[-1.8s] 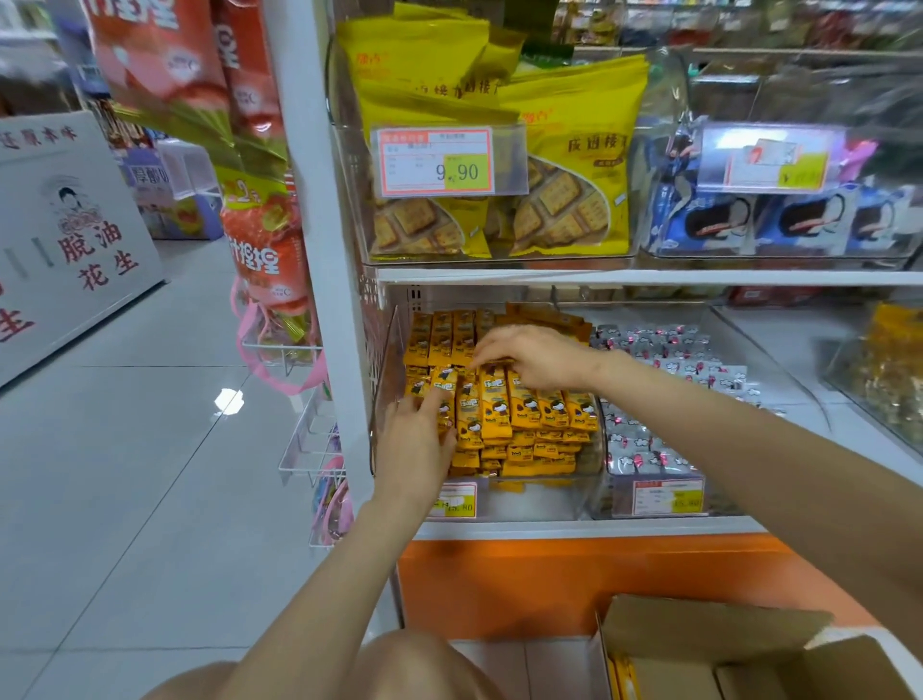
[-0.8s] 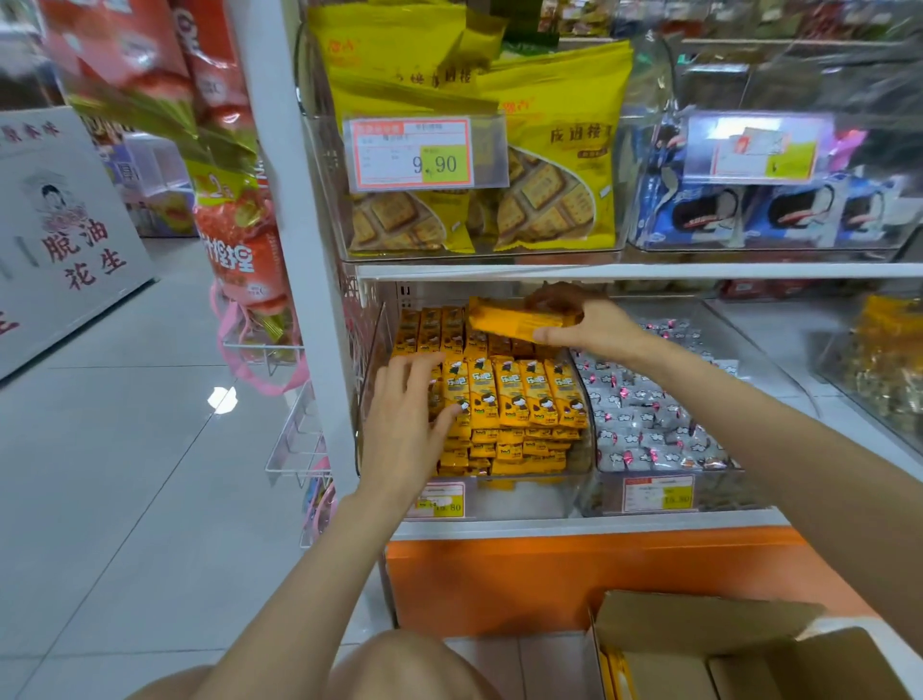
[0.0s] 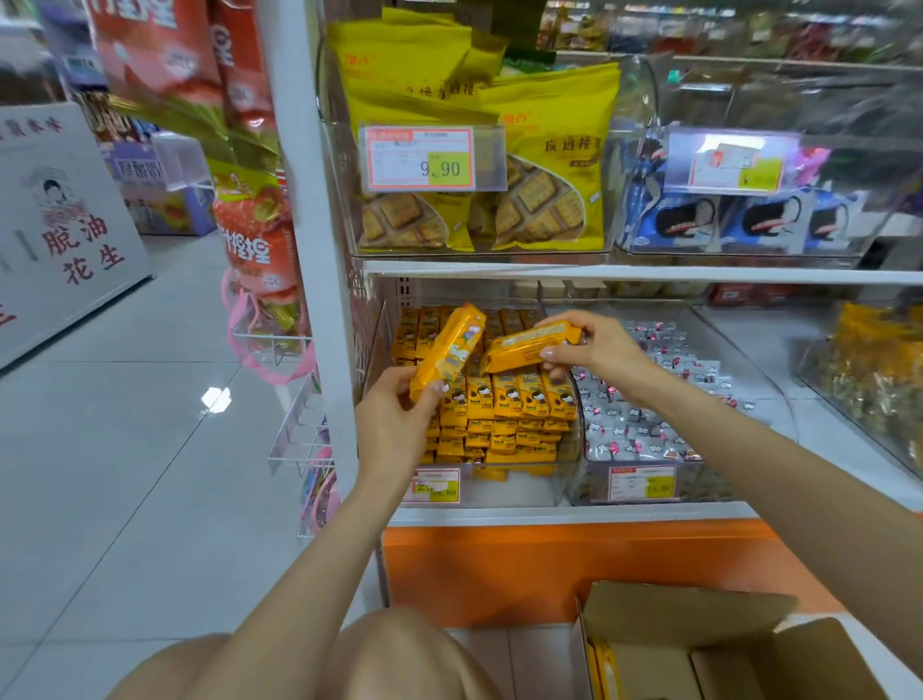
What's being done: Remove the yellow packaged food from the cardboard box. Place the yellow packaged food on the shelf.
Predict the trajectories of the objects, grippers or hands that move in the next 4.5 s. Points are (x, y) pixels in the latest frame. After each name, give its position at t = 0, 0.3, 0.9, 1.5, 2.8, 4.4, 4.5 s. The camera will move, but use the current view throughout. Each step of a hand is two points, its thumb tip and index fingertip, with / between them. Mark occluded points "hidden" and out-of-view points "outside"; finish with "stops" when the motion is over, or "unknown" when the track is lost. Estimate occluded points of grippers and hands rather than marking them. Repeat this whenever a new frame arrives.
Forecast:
yellow snack packet: (447, 351) (417, 378) (427, 383) hidden (432, 390) stops
yellow snack packet: (531, 346) (536, 344) (518, 338) (476, 363) (405, 387) stops
pair of yellow snack packets: (601, 671) (601, 671) (601, 671) (601, 671) (601, 671) (611, 695) (613, 692)
bunch of yellow snack packets: hidden hidden hidden hidden outside (703, 686) (706, 686)
left hand: (436, 377)/(426, 367) (412, 392)/(394, 387) (441, 404)/(407, 376) (452, 401)/(430, 388) (596, 548)/(594, 503) (587, 660)/(630, 680) (598, 665)/(650, 682)
right hand: (541, 356)/(534, 332) (550, 345)/(546, 321) (542, 353)/(539, 324) (496, 351)/(489, 336) (635, 529)/(621, 511) outside/(712, 677) outside/(714, 677)

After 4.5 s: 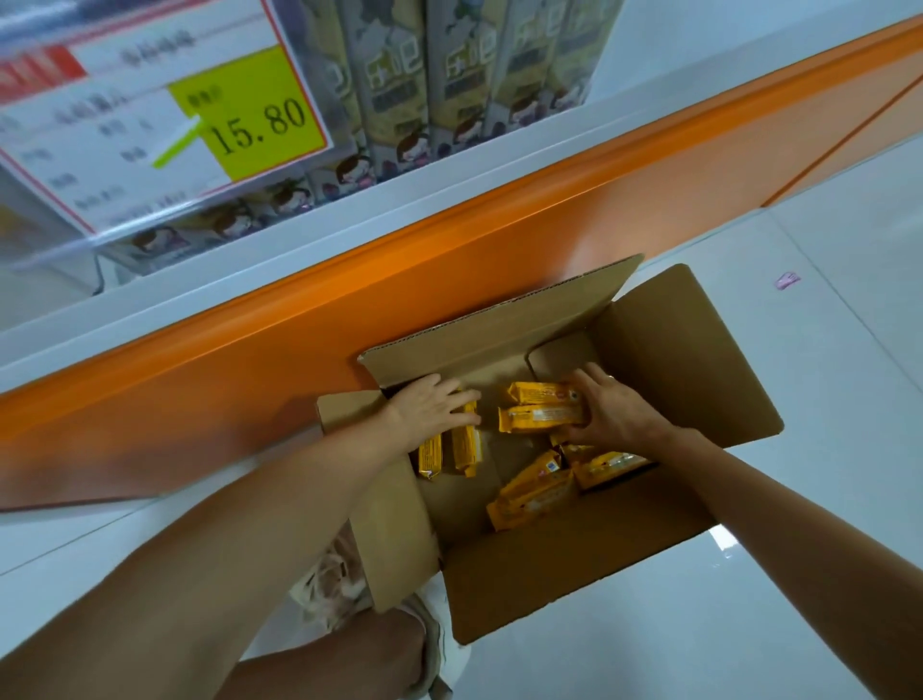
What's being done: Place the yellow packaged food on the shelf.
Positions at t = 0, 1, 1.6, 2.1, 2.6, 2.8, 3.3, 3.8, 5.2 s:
pair of yellow snack packets: (450, 439) (450, 460) hidden hidden hidden hidden hidden hidden hidden
bunch of yellow snack packets: (542, 407) (903, 543) hidden hidden hidden hidden hidden hidden hidden
left hand: (429, 420)/(490, 410) (439, 559)/(438, 390) unknown
right hand: (555, 430)/(557, 375) (703, 450)/(716, 340) unknown

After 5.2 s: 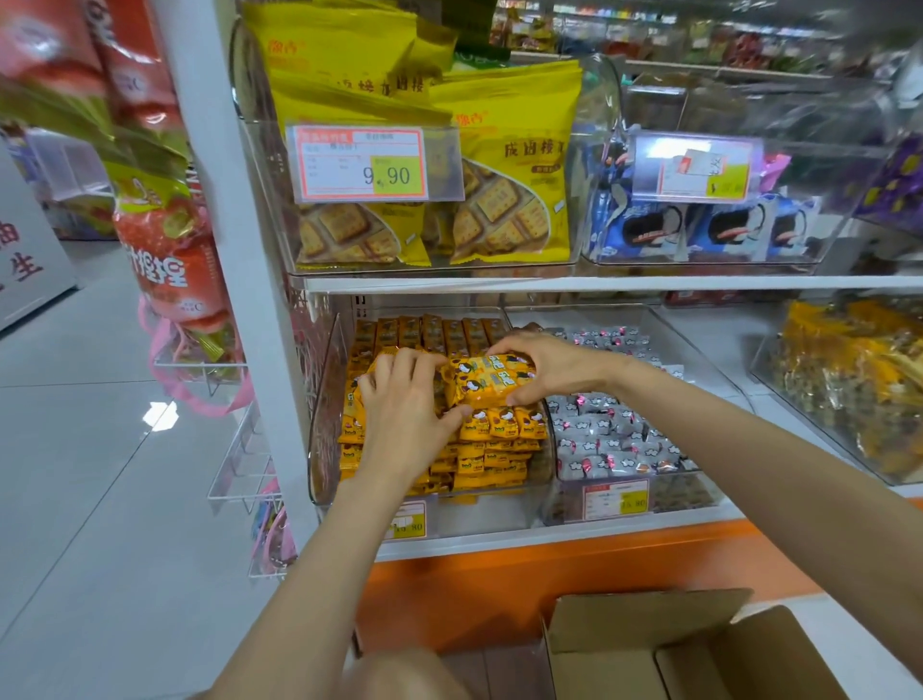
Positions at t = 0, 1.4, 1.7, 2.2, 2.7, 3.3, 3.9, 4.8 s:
pair of yellow snack packets: (378, 375) (378, 375) (385, 376) (397, 376) (396, 378) (418, 375) (446, 385) (450, 379)
bunch of yellow snack packets: (487, 380) (490, 337) (483, 338) (490, 337) (489, 325) stops
left hand: (471, 398)/(442, 349) (508, 357)/(454, 344) (451, 362)/(414, 333) (414, 390)/(381, 359) (407, 430)/(391, 368) (376, 391)/(375, 360) (419, 395)/(404, 376) (461, 405)/(418, 382)
right hand: (505, 402)/(485, 352) (597, 418)/(586, 402) (511, 369)/(503, 338) (481, 354)/(468, 325) (463, 372)/(440, 334) (464, 381)/(429, 357) (495, 363)/(465, 354) (482, 378)/(475, 360)

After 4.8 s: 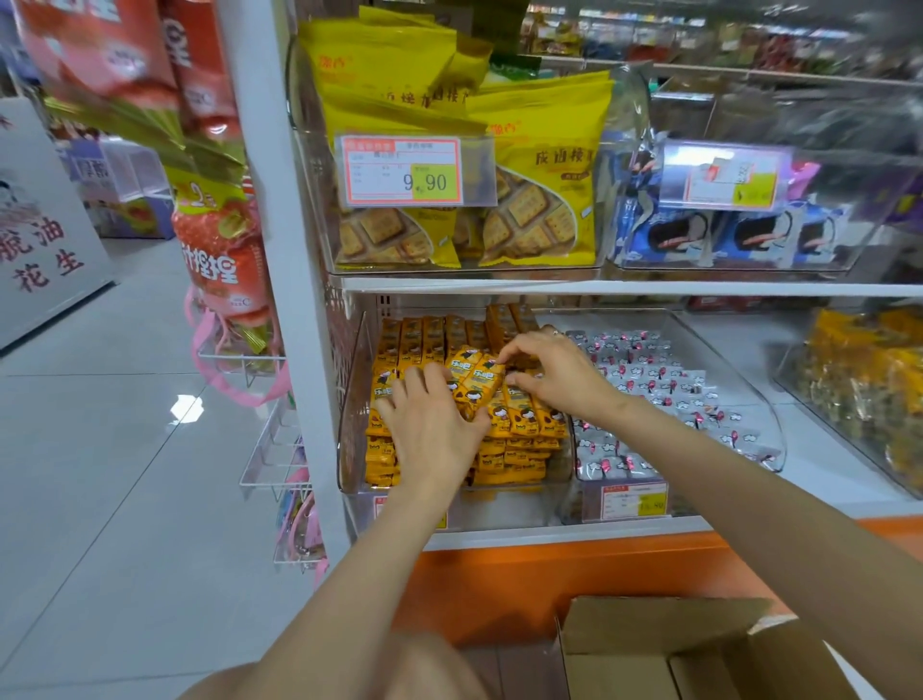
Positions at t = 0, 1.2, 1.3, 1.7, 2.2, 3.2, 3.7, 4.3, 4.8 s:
pair of yellow snack packets: (472, 378) (469, 328) stops
left hand: (483, 403)/(442, 379) (495, 356)/(441, 318) (502, 364)/(460, 329) (637, 656)/(643, 608) outside outside outside outside outside
right hand: (504, 378)/(497, 360) (580, 390)/(564, 385) (586, 401)/(571, 395) (688, 621)/(672, 605) outside outside outside outside outside

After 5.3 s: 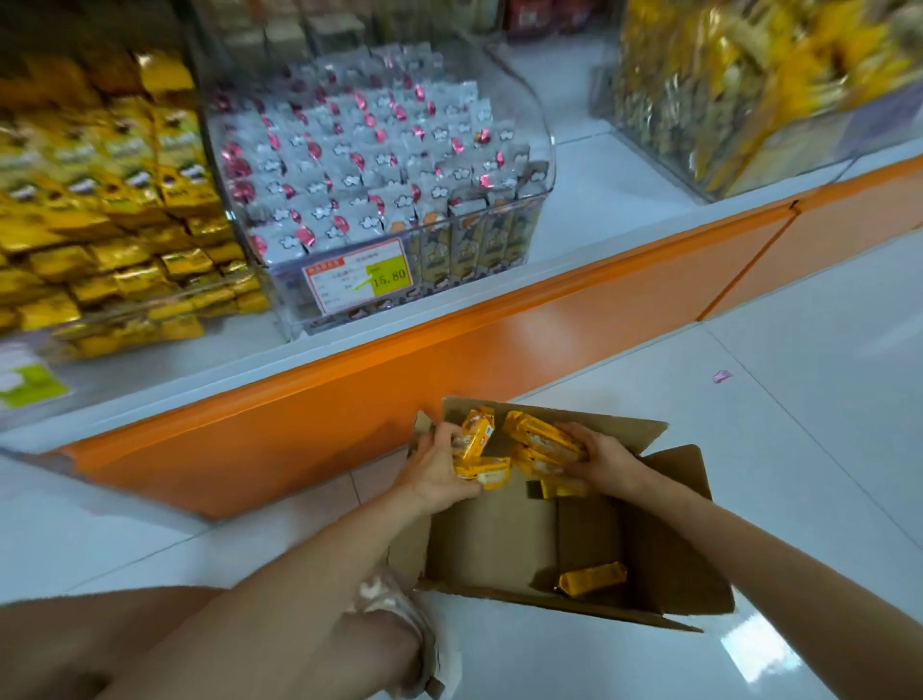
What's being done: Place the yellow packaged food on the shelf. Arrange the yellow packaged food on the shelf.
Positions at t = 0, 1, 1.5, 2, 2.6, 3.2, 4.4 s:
pair of yellow snack packets: (479, 449) outside outside outside outside stops
yellow snack packet: (542, 456) (235, 175) (80, 126) (52, 119) outside (16, 140) (112, 132)
yellow snack packet: (545, 434) (212, 89) (38, 55) (18, 53) (79, 8) (193, 99) (140, 98)
left hand: (481, 484)/(463, 431) outside outside outside outside (56, 246)/(9, 164) (131, 211)/(112, 143)
right hand: (553, 472)/(553, 427) (289, 171)/(246, 65) (103, 108)/(64, 27) (93, 111)/(9, 6) (114, 23)/outside (245, 134)/(204, 56) (114, 167)/(118, 93)

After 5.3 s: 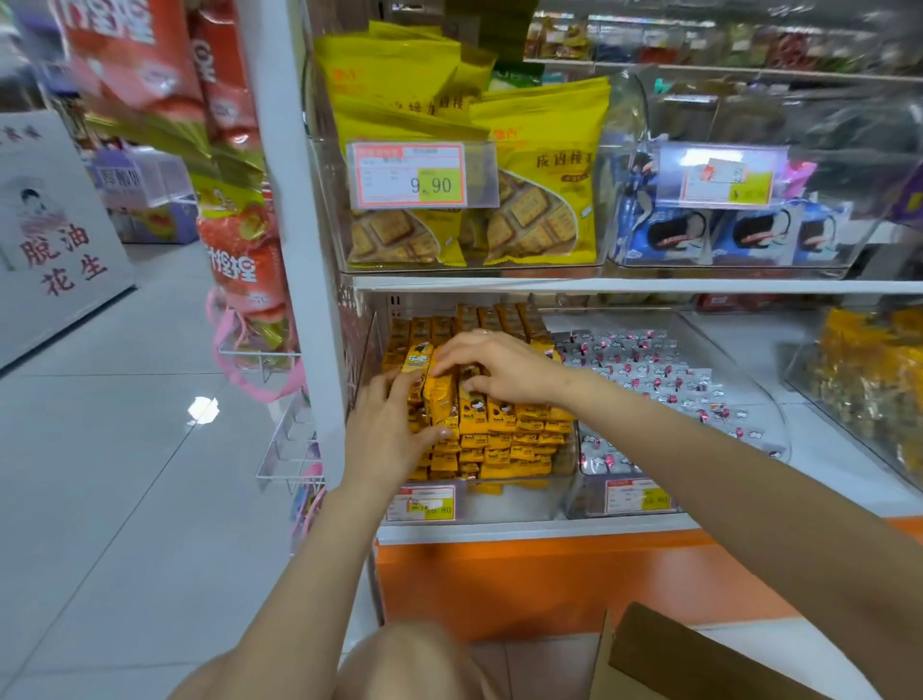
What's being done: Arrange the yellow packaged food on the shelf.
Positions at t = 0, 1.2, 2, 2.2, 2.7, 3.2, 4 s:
pair of yellow snack packets: (430, 378) (458, 382) (476, 371) (482, 373) (473, 370) (480, 383) (496, 378)
yellow snack packet: (549, 358) (555, 379) (556, 380) (558, 380) (555, 380) (557, 380) (564, 386)
left hand: (448, 426)/(416, 368) (467, 406)/(457, 371) (494, 397)/(478, 377) (503, 415)/(490, 362) (485, 429)/(505, 390) (508, 428)/(470, 363) (548, 451)/(536, 405)
right hand: (463, 392)/(431, 372) (556, 361)/(539, 340) (557, 395)/(546, 364) (558, 395)/(547, 367) (559, 396)/(549, 366) (560, 402)/(549, 364) (635, 433)/(625, 399)

